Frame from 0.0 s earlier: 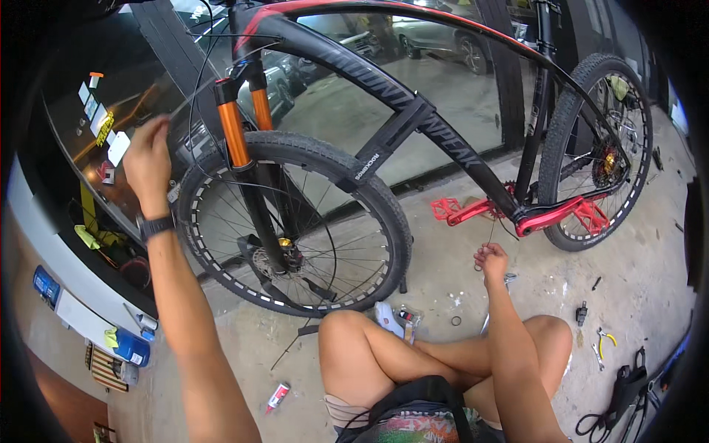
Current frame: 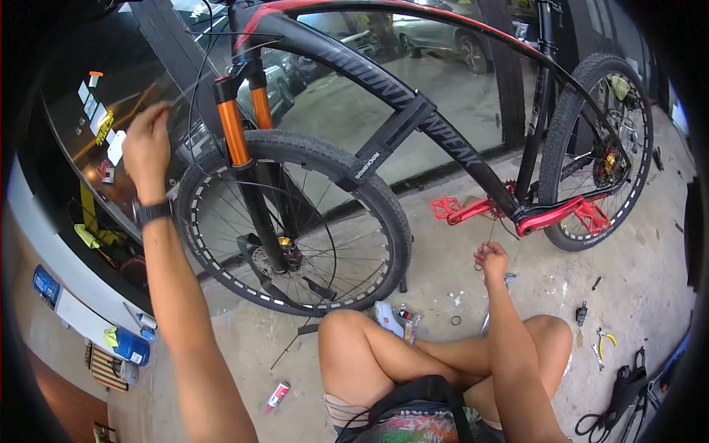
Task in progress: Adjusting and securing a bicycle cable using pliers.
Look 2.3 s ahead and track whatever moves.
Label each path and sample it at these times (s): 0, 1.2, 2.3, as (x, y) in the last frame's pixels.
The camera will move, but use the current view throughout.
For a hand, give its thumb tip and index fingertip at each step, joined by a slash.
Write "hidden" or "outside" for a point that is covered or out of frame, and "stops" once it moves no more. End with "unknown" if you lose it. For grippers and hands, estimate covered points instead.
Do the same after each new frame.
thin black bicycle cable: (199, 84) (234, 178) (209, 52)
left hand: (162, 116)/(161, 108) (192, 148)/(194, 139) unknown
right hand: (482, 246)/(481, 244) (498, 266)/(498, 262) (499, 237)/(495, 233)

